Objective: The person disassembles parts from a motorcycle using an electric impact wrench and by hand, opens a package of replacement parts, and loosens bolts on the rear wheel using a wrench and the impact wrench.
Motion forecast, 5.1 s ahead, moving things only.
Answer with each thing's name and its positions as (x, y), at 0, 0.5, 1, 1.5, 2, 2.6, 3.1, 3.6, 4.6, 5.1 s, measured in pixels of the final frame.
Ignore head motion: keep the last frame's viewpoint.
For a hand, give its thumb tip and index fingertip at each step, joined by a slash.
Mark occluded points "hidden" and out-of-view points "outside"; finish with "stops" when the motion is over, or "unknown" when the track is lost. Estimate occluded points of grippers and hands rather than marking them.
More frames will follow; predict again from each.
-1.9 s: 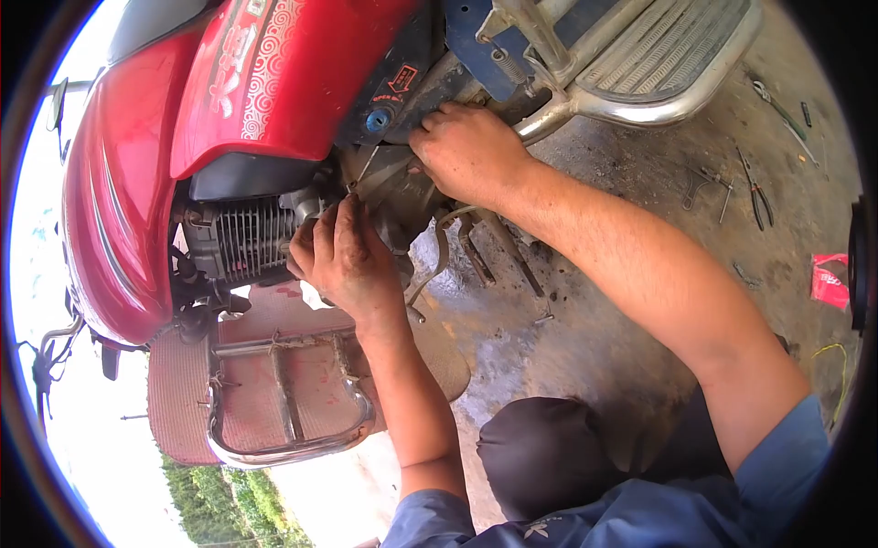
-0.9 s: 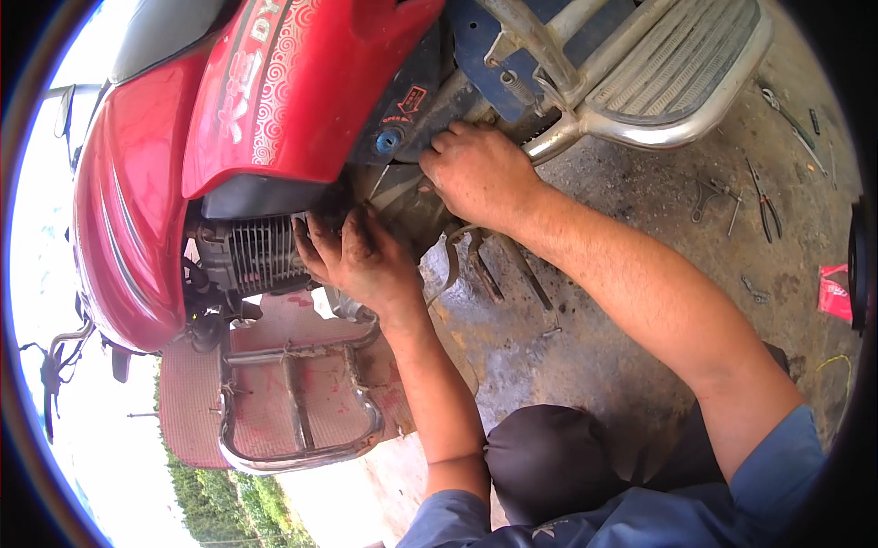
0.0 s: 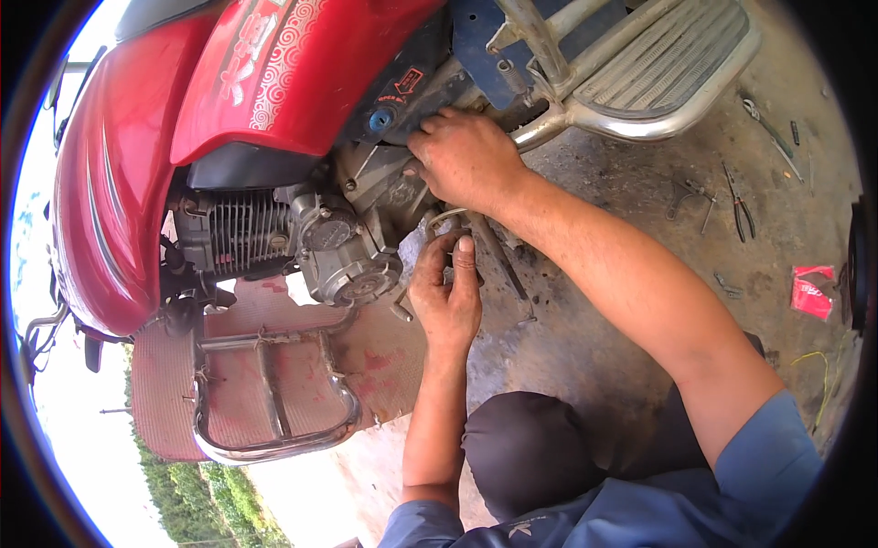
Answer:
cordless impact wrench: hidden hidden hidden hidden (761, 477) (781, 472) stops
short steel socket bit: hidden hidden hidden hidden (814, 441) hidden hidden (825, 412) (744, 337) (739, 349)
long thin socket bit: hidden hidden hidden hidden (731, 340) (731, 340) (731, 340) (731, 340) (766, 333) hidden
grey metal sprocket cover: (388, 185) (380, 168) (381, 169) hidden hidden (339, 176) (344, 175) (351, 175) hidden hidden
left hand: (460, 240)/(460, 237) (387, 186)/(423, 172) (385, 168)/(409, 171) (370, 180)/(351, 173) (377, 177)/(345, 172) (376, 183)/(348, 179) (379, 180)/(353, 175) (360, 178)/(372, 181) (365, 177)/(336, 176) unknown
right hand: (419, 171)/(425, 149) (422, 166)/(429, 148) (426, 168)/(429, 144) (764, 302)/(758, 303) (737, 467)/(746, 477) unknown

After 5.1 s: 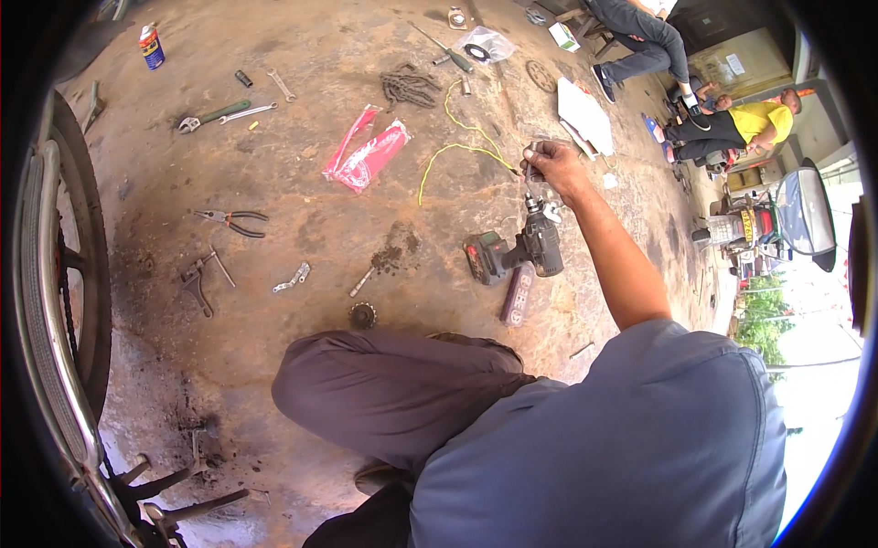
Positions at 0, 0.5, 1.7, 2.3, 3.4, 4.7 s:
cordless impact wrench: (532, 245) (532, 245) (530, 245) (476, 199) outside outside
long thin socket bit: (528, 175) (516, 179) (517, 179) (435, 145) hidden hidden
right hand: (521, 153)/(519, 157) (506, 175)/(510, 159) (534, 233)/(533, 208) (462, 209)/(465, 196) outside outside

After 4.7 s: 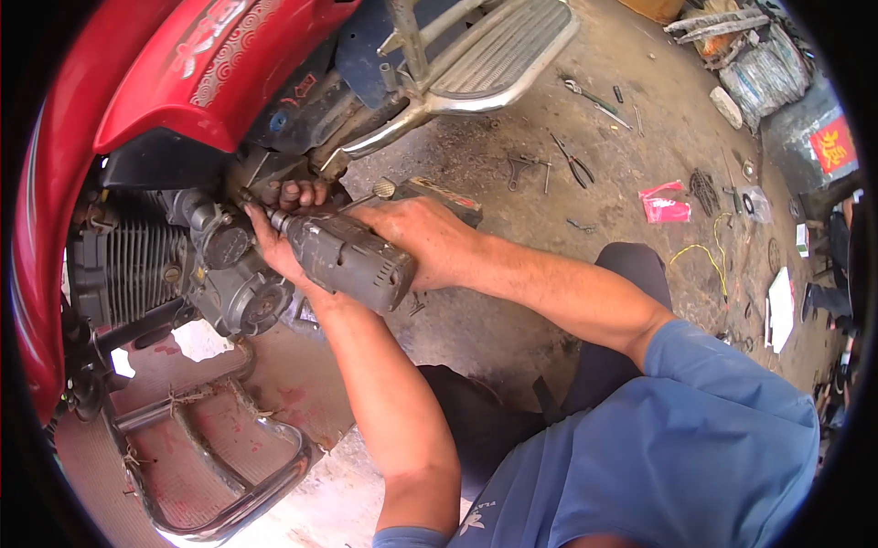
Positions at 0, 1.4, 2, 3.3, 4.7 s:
cordless impact wrench: (350, 258) (578, 230) (581, 219) stops
red plastic parts bag: (665, 203) (665, 203) (665, 203) (659, 246) (600, 324)
long thin socket bit: (255, 203) (518, 181) (524, 173) stops
grey metal sprocket cover: (268, 173) hidden hidden (274, 197) (274, 197)
left hand: (247, 208)/(274, 196) (502, 182)/(512, 190) (505, 211)/(499, 215) (500, 328)/(495, 318) (554, 327)/(546, 325)
right hand: (373, 274)/(349, 223) (546, 243)/(547, 213) (645, 333)/(641, 327) (667, 245)/(668, 241) (606, 316)/(611, 307)

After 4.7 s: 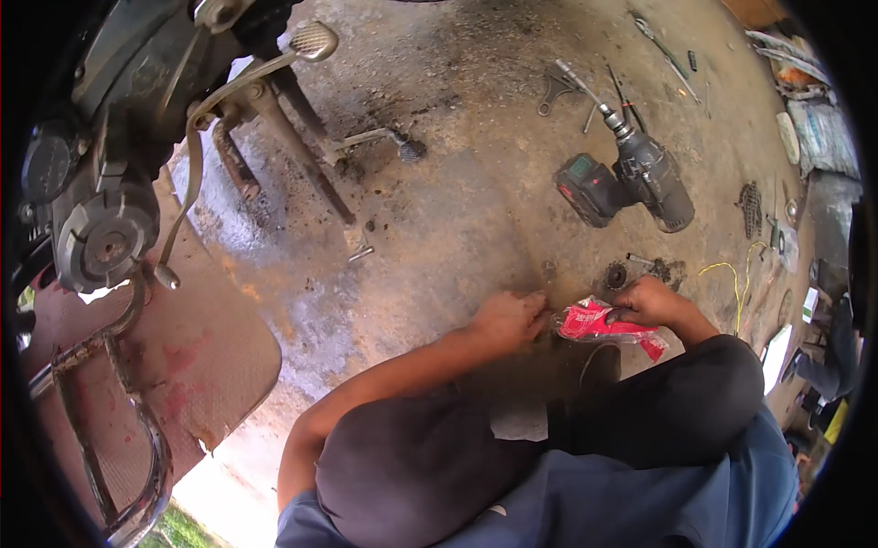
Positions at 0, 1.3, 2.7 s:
red plastic parts bag: (604, 325) (749, 290) (749, 290)
left hand: (547, 315)/(536, 307) (515, 324)/(514, 317) (522, 313)/(516, 306)
right hand: (616, 318)/(624, 308) (679, 319)/(677, 313) (575, 339)/(574, 326)

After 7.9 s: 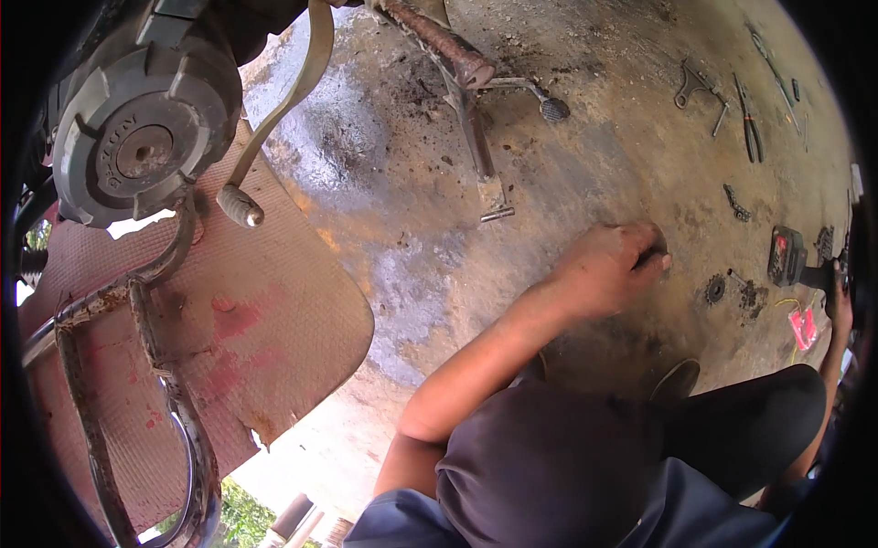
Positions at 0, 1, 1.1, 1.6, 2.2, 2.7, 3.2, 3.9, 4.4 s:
purple power strip: hidden hidden hidden hidden (711, 414) (711, 414) (701, 412) (694, 498) (683, 455)
left hand: (665, 266)/(653, 255) (658, 325)/(650, 310) (659, 325)/(651, 310) (653, 327)/(647, 311) (722, 162)/(704, 151) (813, 284)/(809, 273) (743, 342)/(742, 334) (737, 357)/(739, 344) (736, 322)/(739, 309)
right hand: (840, 282)/(847, 259) (836, 262)/(850, 254) (836, 264)/(851, 255) (833, 264)/(847, 251) (833, 274)/(854, 258) (740, 410)/(753, 400) (693, 415)/(696, 438) (688, 504)/(690, 519) (689, 447)/(702, 459)

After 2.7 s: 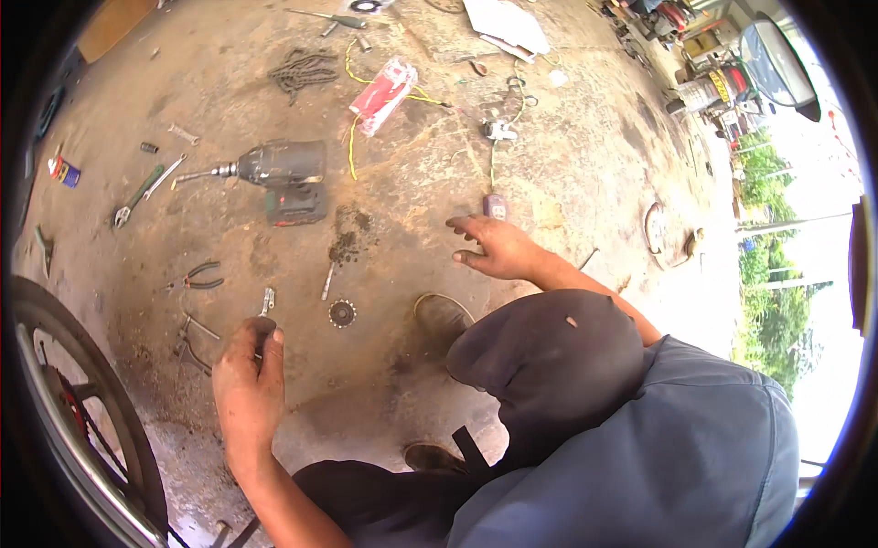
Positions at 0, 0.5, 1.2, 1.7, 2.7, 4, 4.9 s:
red plastic parts bag: (384, 95) (384, 95) (384, 95) (384, 95) (384, 95) (469, 109) hidden
purple power strip: (495, 210) (490, 228) (597, 187) (544, 219) (548, 240) (548, 240) hidden
yellow wire: (354, 130) (354, 130) (354, 130) (354, 130) (565, 55) (427, 14) hidden
left hand: (280, 333)/(275, 327) (379, 308)/(374, 301) (394, 315)/(384, 302) (360, 330)/(350, 317) (348, 338)/(338, 329) (349, 352)/(335, 344) (352, 367)/(346, 359)
right hand: (463, 259)/(457, 225) (487, 258)/(518, 231) (600, 206)/(621, 191) (532, 227)/(548, 200) (567, 80)/(561, 88) (461, 143)/(454, 127) unknown

